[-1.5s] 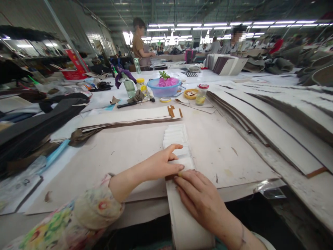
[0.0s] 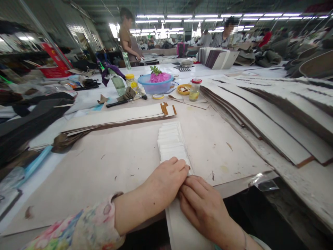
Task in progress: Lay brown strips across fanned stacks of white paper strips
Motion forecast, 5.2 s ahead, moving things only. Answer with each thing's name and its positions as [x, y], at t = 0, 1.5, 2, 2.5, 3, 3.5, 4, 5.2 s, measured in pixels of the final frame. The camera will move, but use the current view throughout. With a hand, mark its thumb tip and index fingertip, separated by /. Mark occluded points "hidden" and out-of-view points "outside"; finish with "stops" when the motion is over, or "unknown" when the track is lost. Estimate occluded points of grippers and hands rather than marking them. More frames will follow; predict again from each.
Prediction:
bunch of white strips with brown ends: [181, 224] [181, 221] [181, 221] [180, 222] [180, 222] [181, 221] [181, 219] [182, 215]
left hand: [184, 179]/[188, 177] [164, 182]/[164, 176] [157, 190]/[166, 179] [155, 168]/[155, 173] [167, 165]/[163, 168] [179, 168]/[190, 153] [181, 165]/[186, 164] [172, 171]/[176, 166]
right hand: [183, 196]/[176, 194] [177, 182]/[168, 171] [172, 188]/[165, 176] [171, 187]/[167, 176] [174, 185]/[170, 177] [176, 185]/[172, 183] [176, 184]/[174, 185] [183, 177]/[179, 157]

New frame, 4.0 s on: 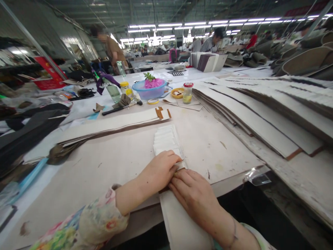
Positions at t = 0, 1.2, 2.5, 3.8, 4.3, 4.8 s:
left hand: [177, 166]/[182, 164] [169, 172]/[173, 167] [161, 177]/[163, 177] [161, 167]/[157, 169] [171, 164]/[175, 154] [176, 164]/[181, 161]
right hand: [173, 185]/[170, 186] [179, 178]/[174, 158] [168, 179]/[165, 172] [168, 179]/[167, 174] [171, 179]/[168, 180] [170, 180]/[168, 180]

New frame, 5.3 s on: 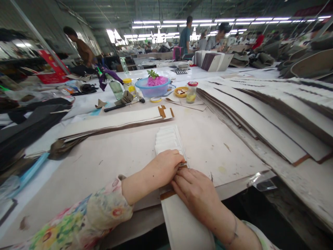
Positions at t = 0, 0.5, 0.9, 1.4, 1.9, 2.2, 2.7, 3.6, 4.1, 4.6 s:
bunch of white strips with brown ends: [180, 219] [180, 221] [179, 223] [176, 223] [173, 224] [172, 223] [171, 228] [139, 243] [110, 163] [95, 124]
left hand: [180, 164]/[184, 167] [178, 174]/[185, 173] [172, 174]/[176, 168] [170, 176]/[171, 173] [166, 178]/[165, 174] [159, 182]/[164, 177] [169, 210]/[159, 168] [118, 232]/[126, 211] unknown
right hand: [175, 181]/[173, 185] [174, 182]/[174, 184] [174, 176]/[173, 161] [172, 178]/[173, 169] [170, 179]/[165, 172] [170, 179]/[167, 175] [175, 173]/[170, 169] [165, 181]/[164, 188] [165, 186]/[164, 193] [165, 183]/[163, 189]

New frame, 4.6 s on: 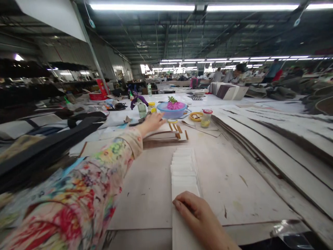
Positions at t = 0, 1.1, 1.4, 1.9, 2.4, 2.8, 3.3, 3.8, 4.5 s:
bunch of white strips with brown ends: [127, 138] [128, 145] stops
fanned stack of white strips: [185, 187] [185, 187] [185, 187] [188, 197] [186, 241] [186, 243] [192, 227] stops
left hand: [166, 129]/[166, 124] [183, 184]/[186, 178] [186, 189]/[187, 185] [193, 178]/[192, 182] [194, 189]/[198, 184] [196, 190]/[198, 190] [195, 191]/[194, 191] [184, 193]/[183, 185] [180, 192]/[180, 190]
right hand: [178, 203]/[175, 210] [183, 228]/[173, 222] [182, 227]/[173, 221] [182, 228]/[174, 222] [182, 226]/[174, 222] [182, 228]/[175, 223] [201, 200]/[199, 184] [193, 194]/[186, 181] [187, 195]/[184, 195]

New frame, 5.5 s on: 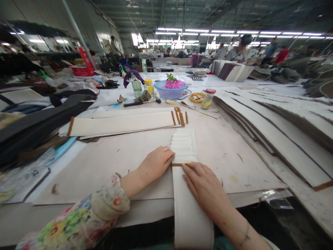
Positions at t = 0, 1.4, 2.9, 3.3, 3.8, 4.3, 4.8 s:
left hand: [174, 157]/[175, 158] [190, 159]/[195, 160] [185, 166]/[181, 159] [185, 165]/[180, 164] [170, 169]/[175, 168] [181, 152]/[182, 153] [188, 155]/[188, 155]
right hand: [186, 175]/[183, 166] [190, 175]/[186, 174] [185, 166]/[182, 158] [186, 167]/[182, 165] [182, 170]/[179, 162] [184, 169]/[182, 162] [186, 169]/[182, 163]

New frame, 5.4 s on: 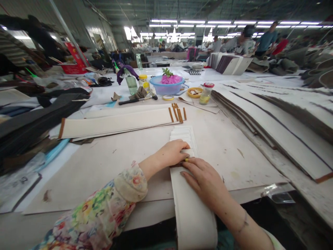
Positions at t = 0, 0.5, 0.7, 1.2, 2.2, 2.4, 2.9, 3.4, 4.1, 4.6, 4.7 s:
left hand: [187, 155]/[190, 153] [189, 156]/[191, 158] [188, 159]/[189, 162] [182, 158]/[183, 154] [172, 163]/[177, 160] [169, 165]/[176, 159] [164, 151]/[167, 151] [179, 150]/[181, 142] [184, 147]/[190, 148] [184, 150]/[187, 151] [184, 149]/[188, 149]
right hand: [184, 173]/[182, 165] [185, 172]/[182, 166] [187, 170]/[183, 166] [186, 166]/[184, 163] [181, 163]/[176, 159] [181, 162]/[176, 159] [181, 161]/[177, 160] [182, 162]/[178, 160] [182, 161]/[178, 160] [189, 155]/[188, 146] [188, 153]/[186, 139]

